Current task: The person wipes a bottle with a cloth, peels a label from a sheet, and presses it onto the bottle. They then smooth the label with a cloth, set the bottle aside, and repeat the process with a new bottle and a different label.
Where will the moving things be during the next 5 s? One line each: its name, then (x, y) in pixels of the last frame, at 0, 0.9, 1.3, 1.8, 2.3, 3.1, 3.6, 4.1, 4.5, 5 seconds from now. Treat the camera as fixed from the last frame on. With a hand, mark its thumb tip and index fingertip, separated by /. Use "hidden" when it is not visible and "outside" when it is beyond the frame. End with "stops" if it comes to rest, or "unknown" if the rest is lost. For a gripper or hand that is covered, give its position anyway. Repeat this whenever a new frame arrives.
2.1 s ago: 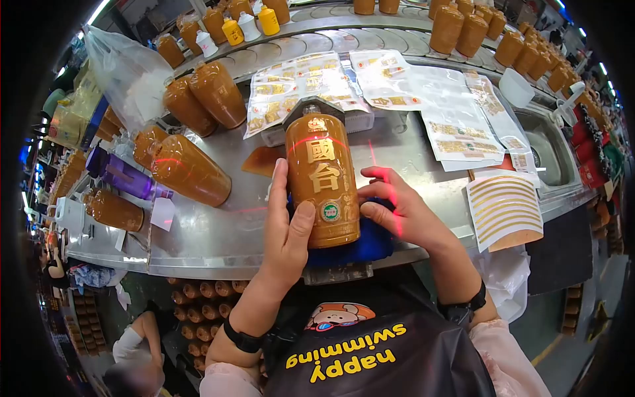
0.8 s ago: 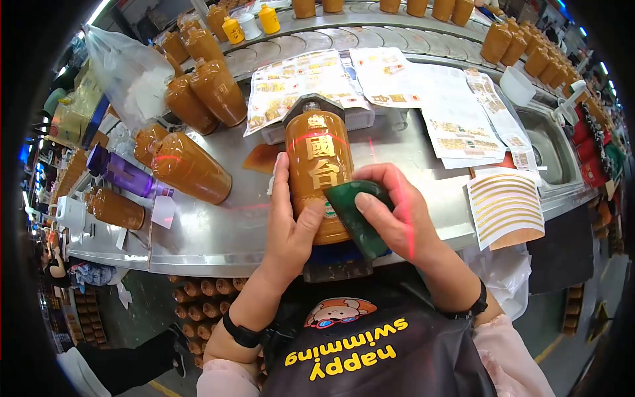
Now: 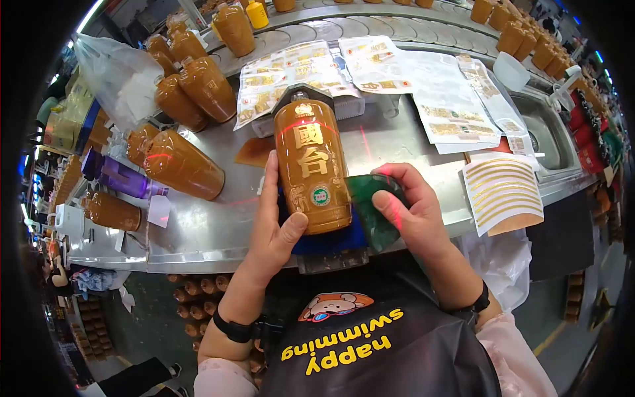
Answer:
dark green scraper: (375, 206) (375, 188) (356, 233) (374, 209) (358, 213) (366, 193) hidden hidden hidden hidden
left hand: (301, 210)/(278, 155) (311, 208)/(276, 156) (300, 205)/(276, 154) (302, 213)/(274, 160) (304, 210)/(276, 157) (314, 230)/(275, 183) (293, 190)/(273, 155) (276, 190)/(277, 161) (309, 247)/(297, 201) (326, 244)/(275, 189)
right hand: (374, 196)/(374, 174) (370, 196)/(372, 172) (369, 239)/(363, 227) (371, 196)/(372, 184) (349, 213)/(349, 196) (375, 191)/(355, 168) (354, 224)/(329, 189) stops

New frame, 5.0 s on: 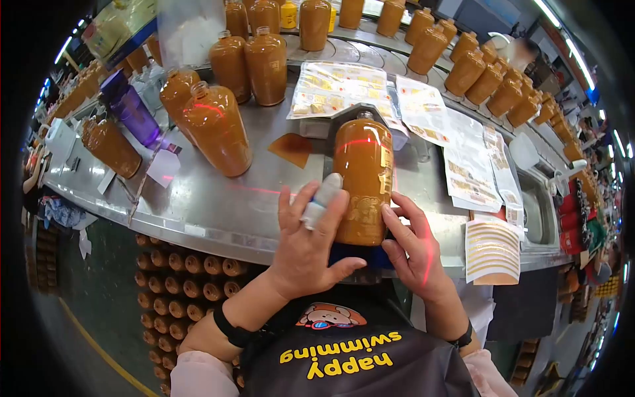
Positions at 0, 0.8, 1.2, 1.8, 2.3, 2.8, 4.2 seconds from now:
brown bottle with gold characters: (362, 179) (369, 181) (371, 181) (379, 178) stops
dark green scraper: hidden hidden (420, 183) (423, 191) (429, 188) (413, 189) (420, 219)
clear gold-patterned label strip: (362, 209) (365, 210) (366, 210) (382, 210) stops
left hand: (362, 256)/(339, 192) (367, 248)/(335, 173) (366, 250)/(338, 176) (373, 207)/(377, 188) (374, 207)/(378, 194) (354, 213)/(357, 193) (380, 251)/(366, 186)
right hand: (384, 244)/(384, 208) (409, 226)/(416, 199) (409, 182)/(400, 167) (415, 192)/(410, 174) (423, 187)/(414, 165) (402, 215)/(401, 209) (398, 217)/(403, 216)

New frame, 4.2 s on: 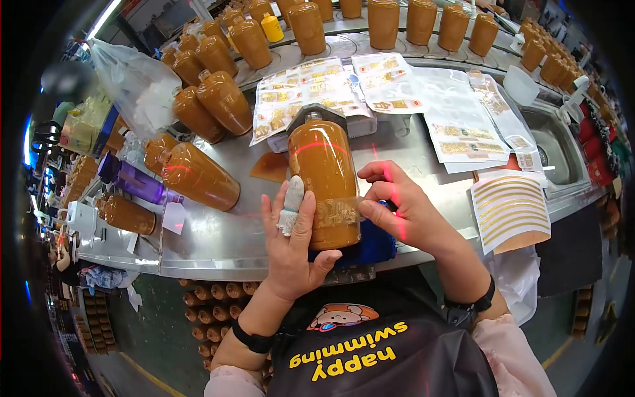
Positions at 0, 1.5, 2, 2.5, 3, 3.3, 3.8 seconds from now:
dark green scraper: (389, 205) (380, 210) (352, 267) (347, 256) (341, 190) (352, 188) (324, 228)
clear gold-patterned label strip: (335, 211) hidden (326, 213) (323, 214) (327, 213) (327, 213) (318, 212)
left hand: (346, 252)/(312, 192) (353, 246)/(362, 211) (338, 245)/(286, 187) (342, 248)/(287, 186) (340, 251)/(285, 187) (340, 251)/(286, 189) (332, 247)/(278, 186)
right hand: (362, 211)/(370, 207) (378, 199)/(383, 184) (357, 255)/(342, 241) (349, 263)/(341, 244) (331, 185)/(335, 167) (338, 187)/(344, 172) (344, 241)/(328, 225)

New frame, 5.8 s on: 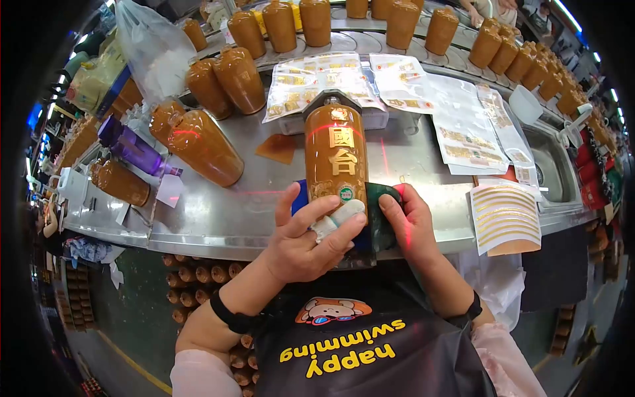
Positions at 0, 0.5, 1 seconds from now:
left hand: (340, 240)/(355, 221) (309, 217)/(296, 179) (332, 204)/(308, 159)

